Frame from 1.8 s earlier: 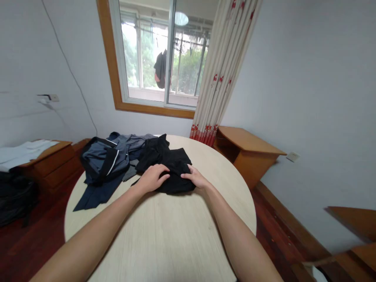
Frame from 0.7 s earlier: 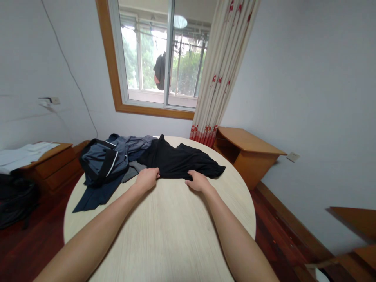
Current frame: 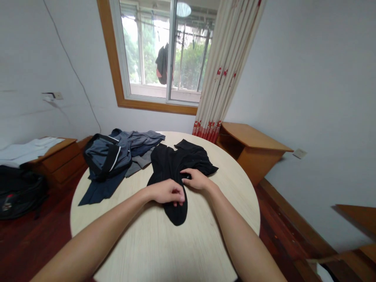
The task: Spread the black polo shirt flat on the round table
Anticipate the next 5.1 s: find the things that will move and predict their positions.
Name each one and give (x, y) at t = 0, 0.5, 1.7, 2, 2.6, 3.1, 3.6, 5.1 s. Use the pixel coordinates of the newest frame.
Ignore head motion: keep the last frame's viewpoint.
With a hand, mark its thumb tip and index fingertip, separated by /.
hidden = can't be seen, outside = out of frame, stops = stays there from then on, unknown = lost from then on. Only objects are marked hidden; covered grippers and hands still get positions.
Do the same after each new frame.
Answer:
black polo shirt: (178, 166) (184, 168) (172, 209) (174, 201) (181, 213) (178, 215) stops
left hand: (185, 201)/(181, 205) (156, 174)/(163, 172) (181, 207)/(191, 205) (160, 178)/(163, 171) (177, 209)/(177, 213) (170, 177)/(166, 175) (171, 185)/(169, 179) (164, 175)/(159, 168)
right hand: (182, 181)/(178, 173) (207, 166)/(210, 166) (185, 172)/(186, 167) (205, 166)/(210, 164) (202, 167)/(205, 163) (202, 164)/(205, 171) (198, 171)/(198, 169) (192, 176)/(188, 167)

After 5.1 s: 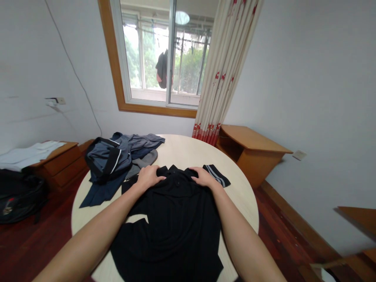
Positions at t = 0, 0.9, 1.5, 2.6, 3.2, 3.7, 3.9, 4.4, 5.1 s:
left hand: (164, 177)/(160, 170) (171, 175)/(168, 177) (169, 181)/(164, 178) (170, 175)/(168, 160) (167, 168)/(163, 166) (167, 167)/(162, 166) (167, 168)/(163, 165) (163, 164)/(164, 166) (161, 165)/(163, 169)
right hand: (192, 178)/(188, 169) (205, 174)/(203, 170) (191, 169)/(192, 172) (189, 173)/(187, 168) (189, 170)/(188, 165) (186, 172)/(187, 169) (187, 170)/(188, 169) (191, 164)/(195, 172) (191, 165)/(196, 173)

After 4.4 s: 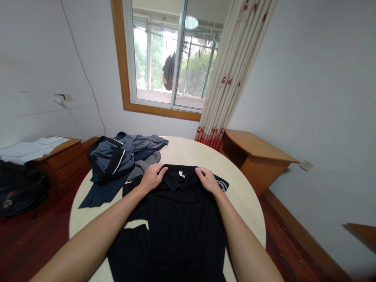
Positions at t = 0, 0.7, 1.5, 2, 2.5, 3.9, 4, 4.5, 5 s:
black polo shirt: (176, 221) (176, 223) (176, 225) (177, 229) (177, 228) (176, 227) (177, 228) stops
left hand: (166, 167)/(167, 169) (165, 168)/(166, 172) (171, 177)/(171, 175) (173, 180)/(170, 185) (176, 189)/(174, 183) (175, 180)/(171, 180) (175, 180)/(171, 180) (174, 180)/(171, 180) (176, 182)/(175, 180)
right hand: (195, 168)/(199, 177) (195, 170)/(200, 178) (197, 177)/(193, 177) (196, 186)/(197, 182) (196, 184)/(189, 178) (187, 180)/(187, 175) (188, 179)/(188, 176) (188, 180)/(189, 177) (185, 181)/(186, 180)

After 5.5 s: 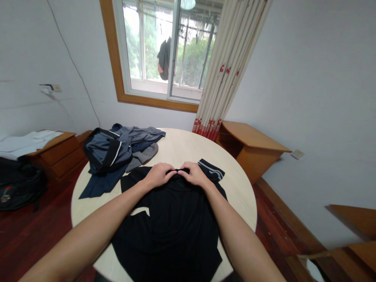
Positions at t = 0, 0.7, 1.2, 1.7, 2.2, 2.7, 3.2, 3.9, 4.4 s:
left hand: (176, 172)/(175, 173) (174, 170)/(173, 172) (168, 162)/(169, 162) (171, 171)/(172, 166) (172, 171)/(172, 170) (175, 172)/(177, 170) (175, 172)/(177, 170) (173, 169)/(174, 169) (170, 166)/(169, 167)
right hand: (178, 172)/(178, 173) (183, 169)/(184, 171) (190, 163)/(190, 164) (187, 171)/(188, 167) (186, 169)/(186, 169) (178, 173)/(178, 170) (178, 172)/(178, 172) (184, 168)/(183, 168) (189, 164)/(190, 164)

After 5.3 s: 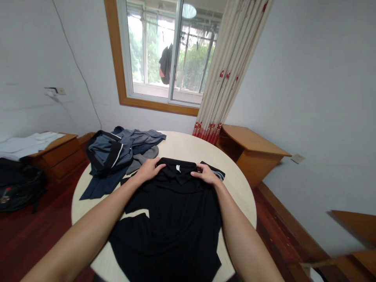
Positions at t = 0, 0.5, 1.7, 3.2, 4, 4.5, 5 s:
black polo shirt: (175, 214) (175, 214) (183, 185) (177, 181) (179, 180) (178, 185) (186, 192)
left hand: (165, 164)/(162, 166) (166, 166)/(163, 167) (164, 126)/(164, 125) (157, 179)/(154, 169) (158, 174)/(158, 176) (154, 186)/(155, 188) (168, 208)/(168, 194)
right hand: (190, 174)/(189, 171) (194, 165)/(194, 165) (208, 126)/(209, 123) (201, 177)/(206, 171) (225, 175)/(224, 179) (219, 213)/(217, 205) unknown

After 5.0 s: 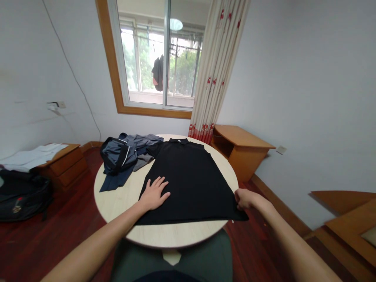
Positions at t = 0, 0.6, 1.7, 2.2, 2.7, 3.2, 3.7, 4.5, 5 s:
black polo shirt: (183, 180) (182, 181) (184, 185) (183, 192) (182, 184) (183, 185) (184, 184) (180, 183) (181, 182)
left hand: (169, 192)/(169, 183) (171, 196)/(170, 184) (179, 228)/(175, 227) (181, 181)/(181, 174) (158, 154)/(157, 152) (156, 151)/(152, 153) (147, 149)/(143, 148) (169, 157)/(166, 153) (173, 157)/(168, 152)

